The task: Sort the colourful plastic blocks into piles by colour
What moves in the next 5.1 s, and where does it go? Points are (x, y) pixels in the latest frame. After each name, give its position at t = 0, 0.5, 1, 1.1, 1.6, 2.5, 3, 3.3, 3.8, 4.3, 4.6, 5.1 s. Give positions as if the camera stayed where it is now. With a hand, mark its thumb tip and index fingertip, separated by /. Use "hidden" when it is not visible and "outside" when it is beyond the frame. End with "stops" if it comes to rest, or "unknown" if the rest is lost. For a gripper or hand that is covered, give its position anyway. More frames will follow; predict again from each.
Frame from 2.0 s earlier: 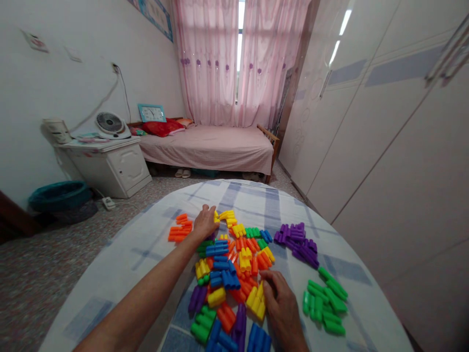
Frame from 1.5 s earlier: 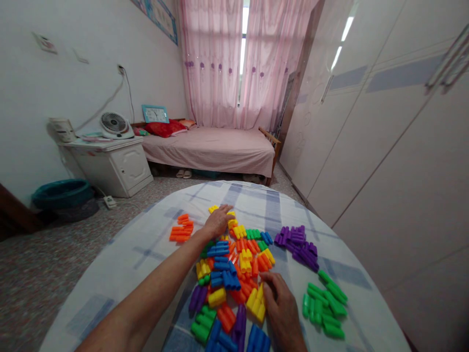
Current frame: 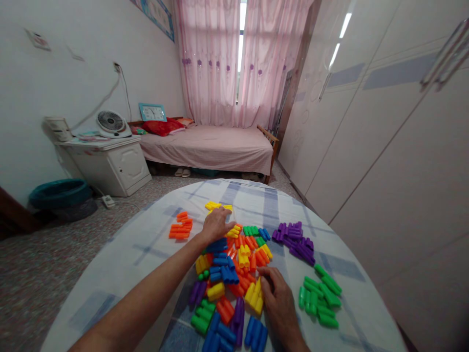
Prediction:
yellow plastic block: (234, 232) (233, 226) (212, 211) (212, 212) (209, 214) stops
orange plastic block: hidden hidden (236, 229) (236, 229) (238, 228) (174, 226) (179, 229) stops
blue plastic block: (218, 245) (218, 245) (218, 245) (218, 245) (218, 245) (218, 245) (218, 245) (218, 245) (218, 245) (217, 246) (217, 245) (248, 257)
left hand: (232, 222)/(231, 214) (233, 228)/(231, 220) (213, 215)/(213, 208) (218, 216)/(219, 207) (237, 234)/(240, 229) (175, 227)/(174, 220) (190, 233)/(195, 225) (211, 246)/(216, 236) (207, 244)/(212, 243) stops
right hand: (264, 278)/(257, 274) (264, 278)/(257, 275) (264, 278)/(257, 275) (264, 278)/(257, 275) (263, 278)/(258, 275) (262, 279)/(258, 274) (263, 278)/(257, 275) (264, 278)/(257, 275) (264, 277)/(259, 271) (219, 248)/(217, 234) (216, 247)/(214, 242) (249, 250)/(249, 248)

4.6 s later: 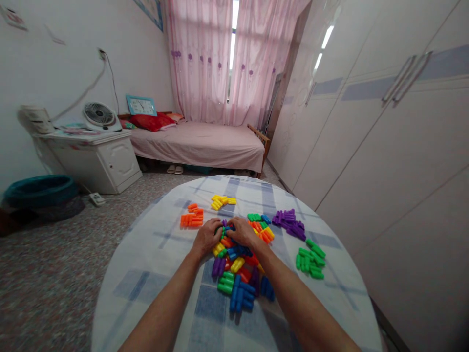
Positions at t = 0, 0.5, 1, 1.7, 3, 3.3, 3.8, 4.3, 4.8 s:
blue plastic block: (229, 230) (258, 236) (265, 247) (266, 248) (275, 252) (278, 257) (276, 254) (190, 245) (188, 257)
left hand: (221, 229)/(225, 227) (222, 230)/(226, 228) (218, 232)/(222, 229) (222, 234)/(225, 232) (250, 240)/(254, 231) (274, 257)/(276, 245) (270, 253)/(270, 246) (201, 239)/(200, 235) (220, 248)/(221, 239)
right hand: (229, 231)/(226, 227) (259, 230)/(257, 229) (270, 245)/(266, 241) (272, 246)/(268, 242) (280, 243)/(273, 240) (285, 256)/(278, 250) stops

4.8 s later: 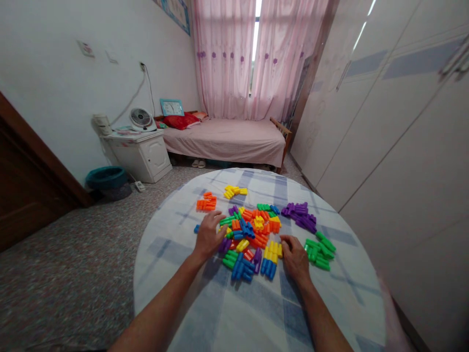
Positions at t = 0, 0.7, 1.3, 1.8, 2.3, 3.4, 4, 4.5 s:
blue plastic block: (247, 230) (229, 214) (211, 225) (205, 223) (199, 221) (194, 219) (190, 222) (190, 222)
left hand: (226, 227)/(228, 219) (228, 217)/(227, 212) (217, 223)/(212, 217) (211, 220)/(214, 216) (226, 214)/(228, 213) (196, 219)/(196, 213) (211, 225)/(212, 224) (241, 239)/(244, 231)
right hand: (285, 242)/(280, 239) (276, 233)/(278, 226) stops

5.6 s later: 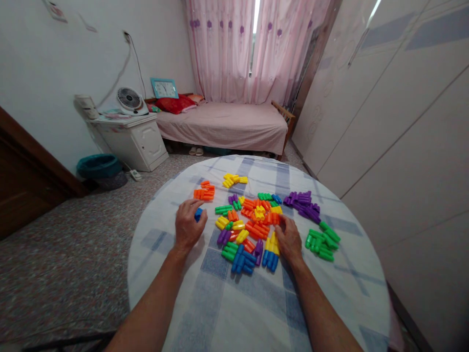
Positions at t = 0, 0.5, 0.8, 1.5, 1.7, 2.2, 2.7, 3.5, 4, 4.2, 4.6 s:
blue plastic block: (237, 259) (237, 260) (224, 236) (177, 221) stops
blue plastic block: (249, 263) (249, 263) (249, 263) (249, 263) (249, 263) (250, 267) (188, 217) (190, 217) (184, 217) stops
blue plastic block: (270, 260) (270, 260) (270, 260) (270, 260) (270, 260) (270, 260) (270, 260) (270, 260) (270, 255) (270, 254) (231, 223)
left hand: (207, 212)/(207, 205) (240, 271)/(248, 252) (224, 244)/(230, 228) (180, 221)/(177, 214) (193, 222)/(193, 213) (251, 277)/(258, 261) (194, 217)/(196, 210) (198, 215)/(201, 208) (275, 268)/(275, 261) (272, 264)/(273, 261) (225, 228)/(231, 222)

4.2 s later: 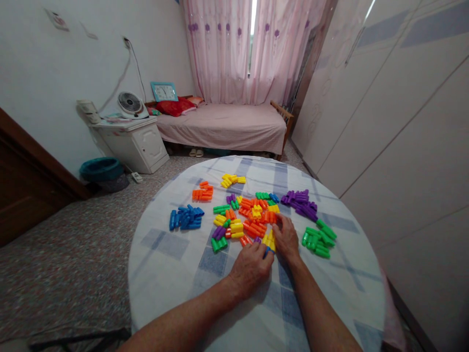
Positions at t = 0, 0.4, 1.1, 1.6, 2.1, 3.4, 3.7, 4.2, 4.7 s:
blue plastic block: (267, 251) (227, 222) (178, 210) (189, 212) stops
small blue plastic block: (274, 198) (274, 198) (274, 198) (274, 198) (274, 198) (270, 195) (246, 208) stops
left hand: (268, 261)/(270, 258) (222, 226)/(227, 221) (178, 219)/(183, 212) (215, 212)/(217, 207) (225, 204)/(229, 204) stops
right hand: (275, 224)/(274, 215) (275, 224)/(274, 215) (275, 224)/(275, 216) (275, 224)/(275, 216) (275, 225)/(275, 216) (272, 199)/(269, 195) (262, 195)/(260, 190) (265, 194)/(263, 189) (269, 199)/(271, 195)

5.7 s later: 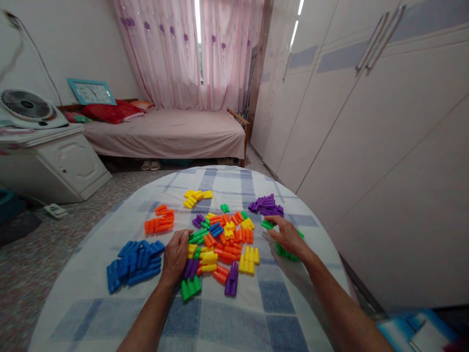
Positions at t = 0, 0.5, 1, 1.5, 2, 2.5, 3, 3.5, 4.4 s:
green plastic block: (267, 225) (273, 238) (273, 238) (273, 238) (273, 238) (273, 238) hidden hidden hidden
green plastic block: (225, 208) (225, 208) (225, 208) (225, 208) (223, 206) (271, 220) (274, 226) stops
bunch of purple plastic blocks: (267, 206) (267, 207) (257, 201) (245, 195) (248, 197) stops
right hand: (272, 231)/(264, 220) (275, 221)/(280, 208) (262, 215)/(267, 199) (245, 202)/(248, 194) (225, 208)/(224, 204) (273, 222)/(269, 215) (248, 216)/(245, 212) (245, 215)/(244, 213) (242, 218)/(243, 209)

